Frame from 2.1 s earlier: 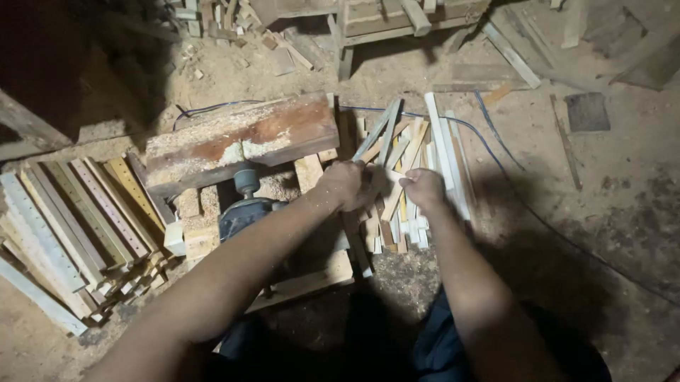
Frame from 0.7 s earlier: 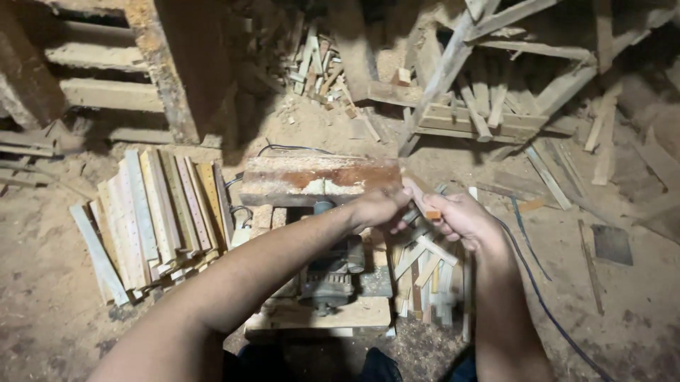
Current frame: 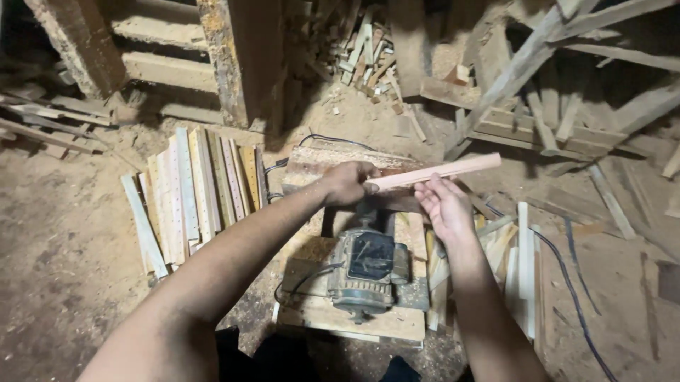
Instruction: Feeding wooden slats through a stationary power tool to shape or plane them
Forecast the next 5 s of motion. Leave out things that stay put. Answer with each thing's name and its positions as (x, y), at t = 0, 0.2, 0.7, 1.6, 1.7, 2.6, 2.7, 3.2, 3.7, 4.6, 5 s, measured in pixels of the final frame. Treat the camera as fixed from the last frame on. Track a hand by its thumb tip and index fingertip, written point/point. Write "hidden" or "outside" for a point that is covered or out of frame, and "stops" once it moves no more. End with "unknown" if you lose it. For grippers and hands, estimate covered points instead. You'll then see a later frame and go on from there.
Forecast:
pinkish wooden slat: (425, 174) (411, 169) (404, 174) (419, 174) (419, 175) (419, 175) (412, 170) (411, 173) (411, 174) (402, 173) (401, 175)
left hand: (378, 191)/(381, 183) (355, 178)/(351, 166) (352, 179)/(353, 170) (360, 177)/(360, 170) (361, 176)/(360, 169) (361, 176)/(359, 169) (358, 173)/(356, 166) (358, 176)/(355, 170) stops
right hand: (432, 176)/(431, 178) (427, 170)/(426, 174) (405, 173)/(411, 170) (383, 179)/(388, 168) (382, 179)/(388, 168) (384, 178)/(390, 167) (389, 178)/(397, 165) (390, 180)/(397, 169) stops

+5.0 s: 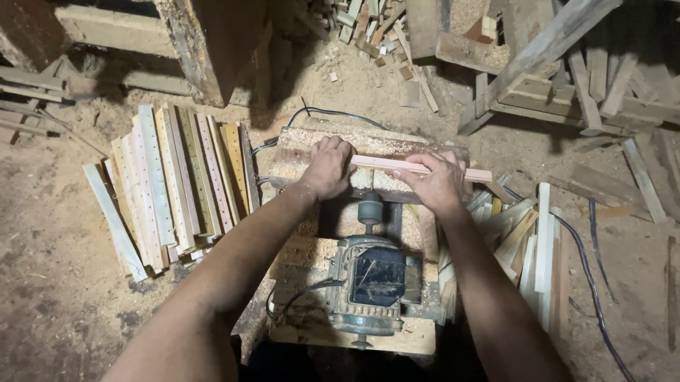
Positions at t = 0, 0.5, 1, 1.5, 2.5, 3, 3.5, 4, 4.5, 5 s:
pinkish wooden slat: (411, 167) (399, 161) (400, 162) (390, 160) (383, 158) (377, 160) (376, 163) (365, 158) (363, 160) (352, 156)
right hand: (397, 177)/(409, 164) (402, 173)/(414, 160) (403, 175)/(415, 162) (404, 173)/(416, 158) (406, 173)/(420, 154) (407, 174)/(415, 159) (403, 177)/(415, 164) (400, 171)/(408, 156) (404, 174)/(412, 161) (397, 170)/(404, 157)

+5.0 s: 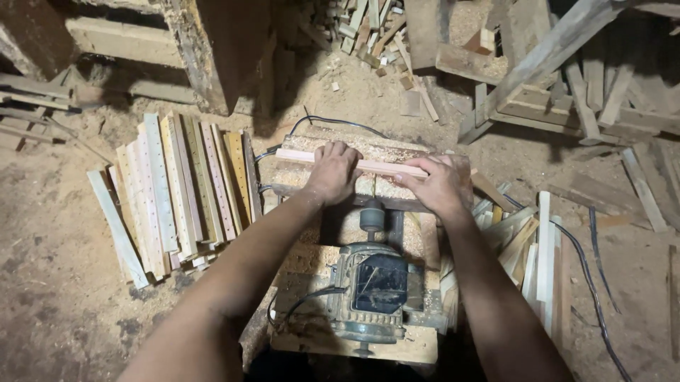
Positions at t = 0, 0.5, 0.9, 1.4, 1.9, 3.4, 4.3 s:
pinkish wooden slat: (354, 163) (351, 164) (350, 165) (339, 163) (337, 164) (323, 164) (311, 162)
right hand: (399, 178)/(405, 165) (397, 180)/(405, 166) (398, 182)/(405, 168) (398, 179)/(405, 165) (396, 178)/(404, 166) (392, 180)/(398, 165) (385, 178)/(387, 165)

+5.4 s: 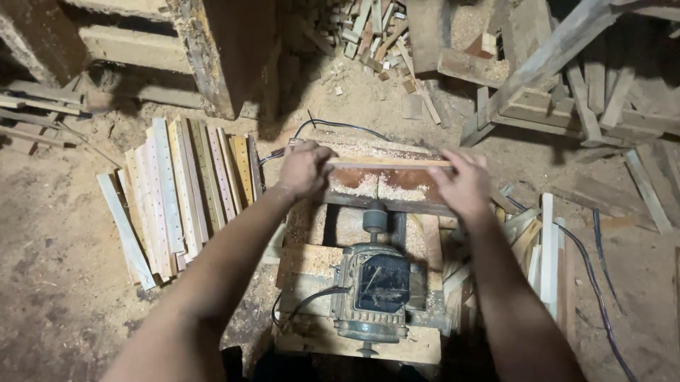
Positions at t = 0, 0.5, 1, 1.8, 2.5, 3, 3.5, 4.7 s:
pinkish wooden slat: (380, 162) (427, 171) (439, 174) (441, 173) (435, 176) (432, 175) (426, 173) (419, 176)
left hand: (330, 169)/(329, 161) (360, 176)/(362, 167) (367, 178)/(369, 168) (368, 178)/(368, 170) (366, 176)/(367, 166) (366, 176)/(361, 170) stops
right hand: (430, 170)/(440, 151) (404, 179)/(415, 169) (401, 180)/(413, 170) (403, 180)/(417, 172) (396, 180)/(408, 173) (392, 181)/(405, 171) (394, 177)/(408, 165) (396, 182)/(410, 173)

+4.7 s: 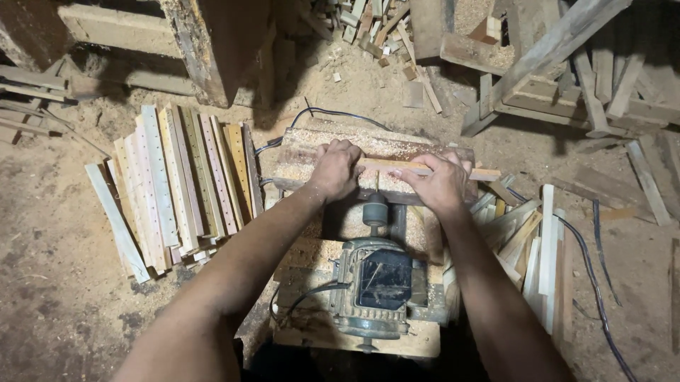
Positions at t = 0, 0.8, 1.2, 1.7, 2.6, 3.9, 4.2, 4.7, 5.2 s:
pinkish wooden slat: (420, 169) (407, 165) (407, 166) (398, 164) (388, 162) (367, 161) (366, 161) (359, 159) (353, 158)
right hand: (396, 176)/(411, 166) (401, 174)/(415, 166) (398, 177)/(415, 166) (403, 174)/(417, 164) (414, 172)/(426, 158) (402, 173)/(411, 163) (402, 173)/(411, 164) (406, 172)/(413, 160) (401, 173)/(408, 164)

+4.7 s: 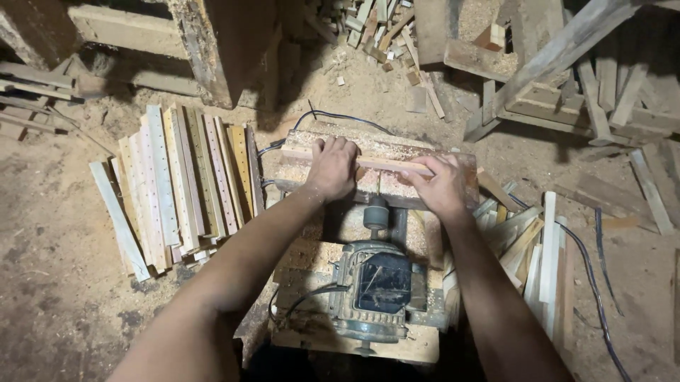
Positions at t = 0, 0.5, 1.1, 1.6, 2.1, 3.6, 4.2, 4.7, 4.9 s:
pinkish wooden slat: (360, 162) (354, 162) (347, 159) (341, 161) (335, 159) (317, 157) (315, 159) (318, 159) (300, 154)
left hand: (359, 168)/(355, 160) (365, 169)/(360, 163) (365, 170)/(355, 159) (365, 171)/(359, 164) (362, 170)/(354, 162) (368, 170)/(363, 164) (366, 173)/(361, 166) (308, 165)/(303, 154) (279, 175)/(278, 169)
right hand: (408, 176)/(414, 165) (403, 177)/(410, 168) (405, 176)/(413, 165) (400, 176)/(405, 167) (402, 175)/(405, 165) (394, 173)/(397, 166) (391, 175)/(395, 168) (395, 156)/(398, 151) (373, 146)/(374, 139)

